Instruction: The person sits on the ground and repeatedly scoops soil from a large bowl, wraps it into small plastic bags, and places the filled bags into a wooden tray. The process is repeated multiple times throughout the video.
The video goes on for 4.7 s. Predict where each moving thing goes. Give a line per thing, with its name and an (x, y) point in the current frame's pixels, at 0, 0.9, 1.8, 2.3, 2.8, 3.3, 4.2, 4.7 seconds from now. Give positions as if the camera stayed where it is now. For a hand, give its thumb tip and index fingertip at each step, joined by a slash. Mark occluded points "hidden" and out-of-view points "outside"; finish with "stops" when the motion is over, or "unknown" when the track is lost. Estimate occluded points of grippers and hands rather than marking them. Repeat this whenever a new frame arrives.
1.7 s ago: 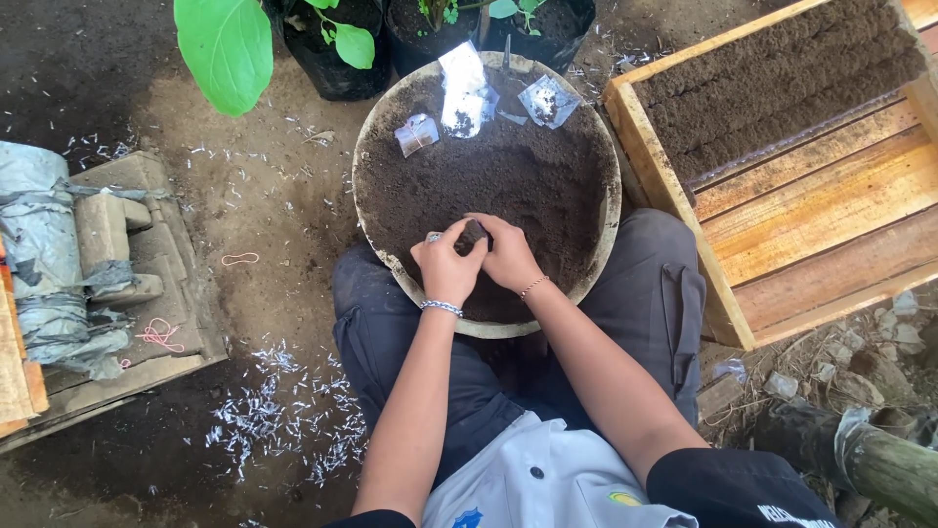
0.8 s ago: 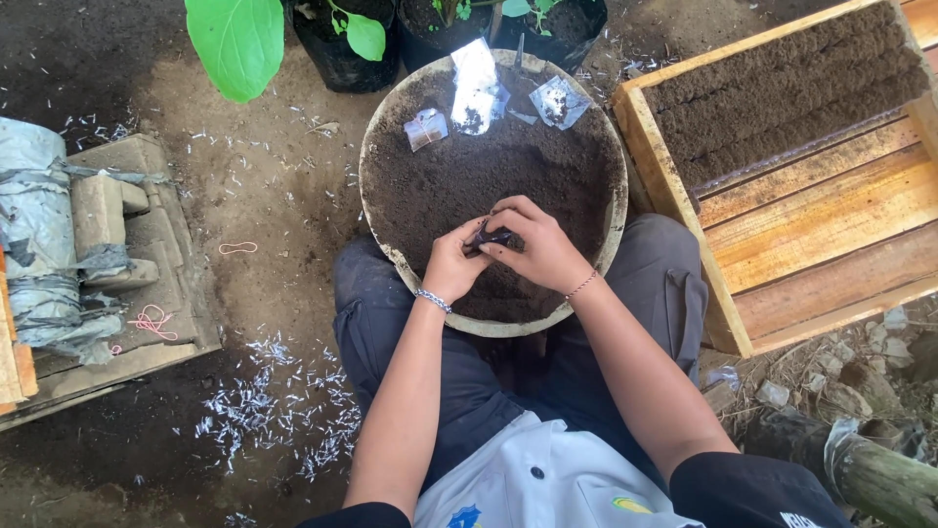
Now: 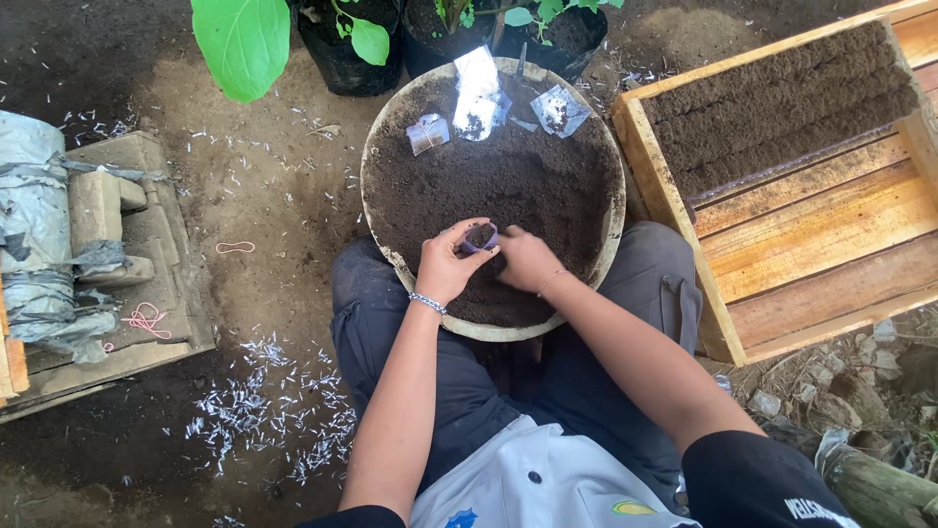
small clear plastic bag: (478, 239) (484, 245) (485, 249) (593, 231) (708, 211) (714, 213) stops
left hand: (491, 254)/(486, 220) (494, 253)/(494, 230) (505, 259)/(502, 232) (504, 240)/(499, 224) (516, 257)/(509, 238) stops
right hand: (499, 274)/(495, 252) (525, 163)/(520, 189) (482, 270)/(474, 249) (575, 241)/(578, 219) (698, 222)/(713, 214) (706, 226)/(715, 206) (717, 241)/(723, 206) (724, 233)/(723, 195)

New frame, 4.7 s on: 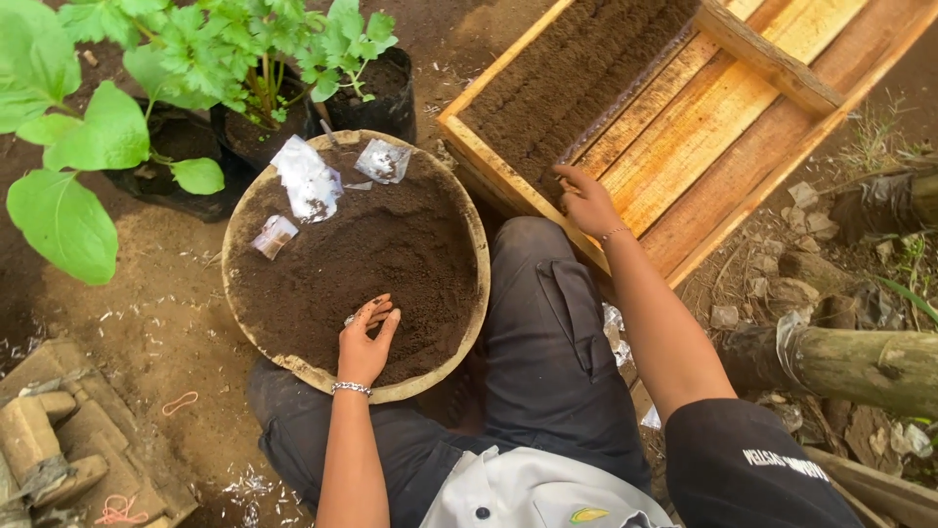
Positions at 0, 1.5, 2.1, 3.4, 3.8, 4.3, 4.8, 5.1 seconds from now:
small clear plastic bag: hidden (303, 200) (351, 297) (363, 318) (366, 324) stops
left hand: (398, 314)/(388, 298) (344, 307)/(342, 297) (345, 309)/(348, 291) (365, 322)/(364, 330) (377, 329)/(372, 332) (364, 326)/(366, 319) stops
right hand: (566, 201)/(553, 168) (314, 186)/(309, 184) (346, 284)/(336, 278) (367, 325)/(364, 276) (370, 324)/(368, 317) (377, 300)/(372, 286) (373, 318)/(373, 288) (371, 318)/(370, 288)

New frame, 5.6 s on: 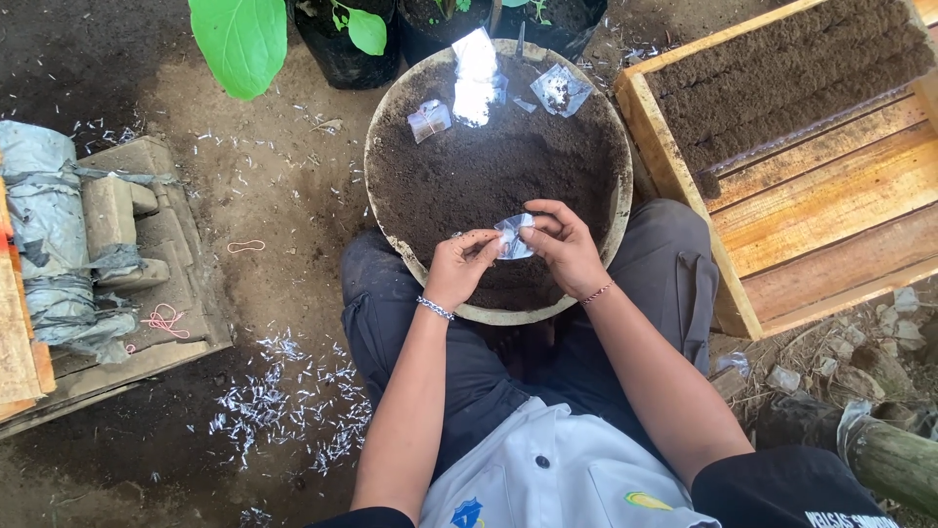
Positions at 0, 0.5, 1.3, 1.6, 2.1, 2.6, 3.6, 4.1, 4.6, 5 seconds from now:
small clear plastic bag: (513, 236) (510, 238) (464, 221) (478, 225) (487, 231) (497, 212) (485, 232) (487, 200) (469, 209) (478, 225)
left hand: (501, 243)/(503, 234) (504, 247)/(505, 230) (465, 241)/(464, 221) (479, 243)/(478, 223) (490, 244)/(489, 239) (501, 232)/(495, 208) (487, 241)/(486, 223) (485, 219)/(479, 195) (474, 217)/(470, 198) (482, 240)/(479, 222)
right hand: (519, 232)/(525, 204) (518, 234)/(523, 205) (493, 260)/(487, 231) (507, 192)/(520, 197) (502, 178)/(489, 215) (506, 226)/(516, 198) (532, 168)/(531, 192) (523, 198)/(529, 195) (489, 262)/(489, 239) (525, 173)/(511, 182)

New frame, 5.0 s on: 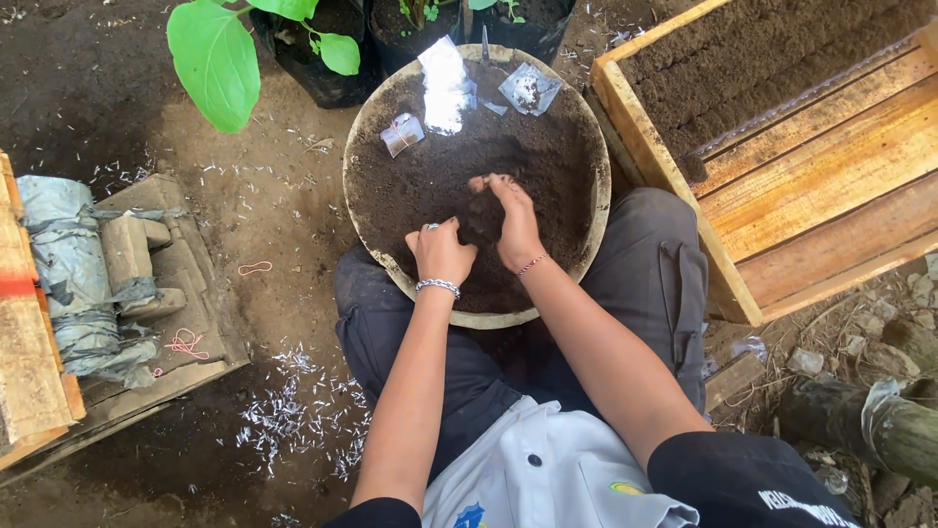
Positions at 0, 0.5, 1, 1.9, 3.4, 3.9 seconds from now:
small clear plastic bag: (460, 230) (473, 229) (470, 241) (461, 245) (475, 245) (472, 243)
left hand: (465, 245)/(462, 227) (487, 229)/(473, 208) (484, 253)/(482, 225) (482, 256)/(467, 220) (480, 254)/(481, 239) (468, 251)/(475, 238)
right hand: (492, 177)/(479, 187) (481, 232)/(471, 217) (471, 254)/(459, 216) (484, 238)/(487, 220) (497, 167)/(486, 196) (464, 250)/(477, 237)

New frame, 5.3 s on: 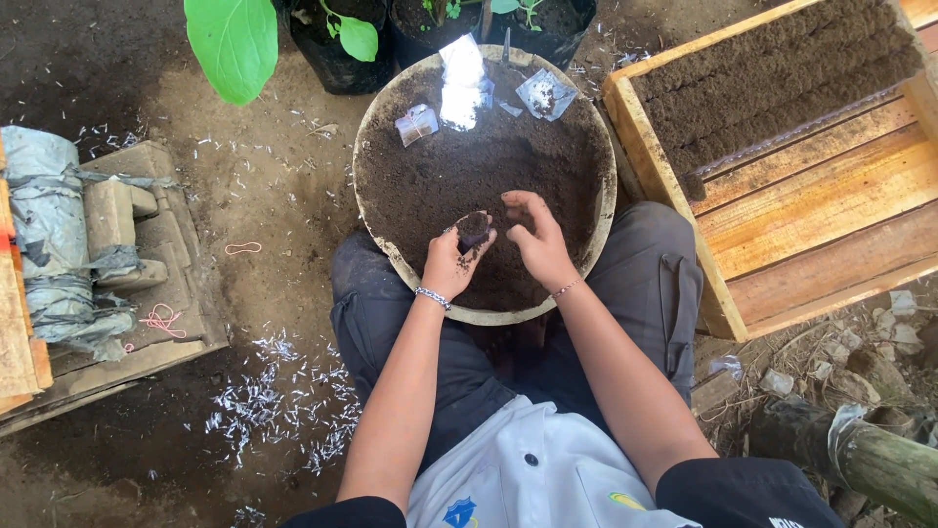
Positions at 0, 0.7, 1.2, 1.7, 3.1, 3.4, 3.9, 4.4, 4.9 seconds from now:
small clear plastic bag: (473, 232) (487, 242) (498, 238) (503, 239) (476, 240) (477, 240) (502, 241) (546, 228) (730, 185)
left hand: (492, 234)/(488, 222) (502, 271)/(492, 216) (491, 248)/(488, 228) (502, 247)/(500, 229) (497, 244)/(491, 219) (489, 248)/(480, 216) (493, 259)/(491, 223) (503, 261)/(500, 224) (480, 256)/(466, 236)
right hand: (512, 233)/(505, 200) (483, 256)/(480, 238) (495, 245)/(487, 228) (507, 243)/(492, 221) (498, 233)/(503, 209) (495, 238)/(503, 211) (499, 263)/(499, 222) (533, 241)/(536, 216) (710, 193)/(727, 180)

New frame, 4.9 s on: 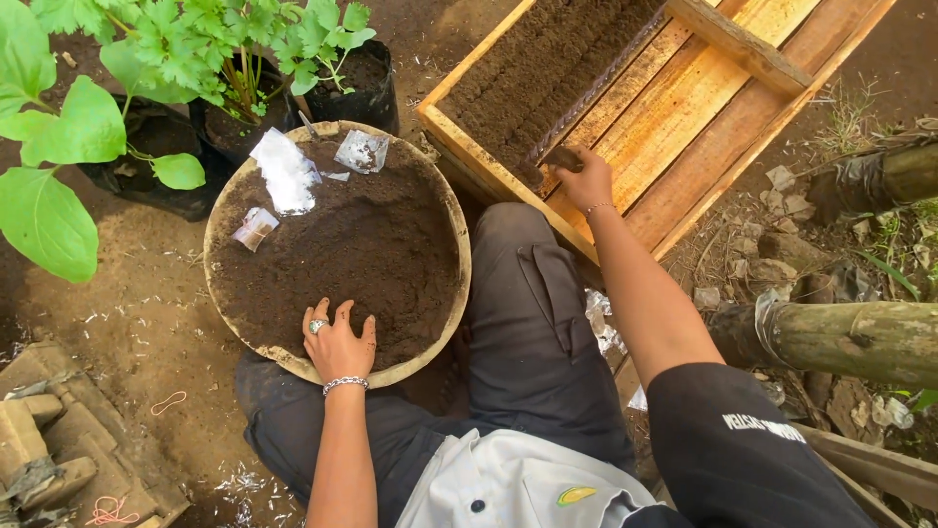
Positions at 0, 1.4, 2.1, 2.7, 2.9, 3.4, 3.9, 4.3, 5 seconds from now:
small clear plastic bag: (560, 160) (534, 167) stops
small clear plastic bag: hidden hidden (285, 199) (316, 254) (326, 300) (342, 310) (364, 328) (350, 328) (357, 324)
left hand: (368, 321)/(349, 308) (361, 331)/(361, 301) (353, 325)/(357, 302) (305, 304)/(295, 297) (337, 301)/(334, 307) (343, 315)/(350, 313) (361, 332)/(369, 342) (351, 333)/(355, 333) (345, 338)/(347, 324)
right hand: (549, 172)/(558, 155) (377, 276)/(338, 257) (291, 187)/(295, 187) (325, 263)/(320, 262) (351, 294)/(346, 294) (365, 340)/(336, 280) (365, 320)/(367, 312) (347, 338)/(346, 322) (363, 318)/(363, 294)

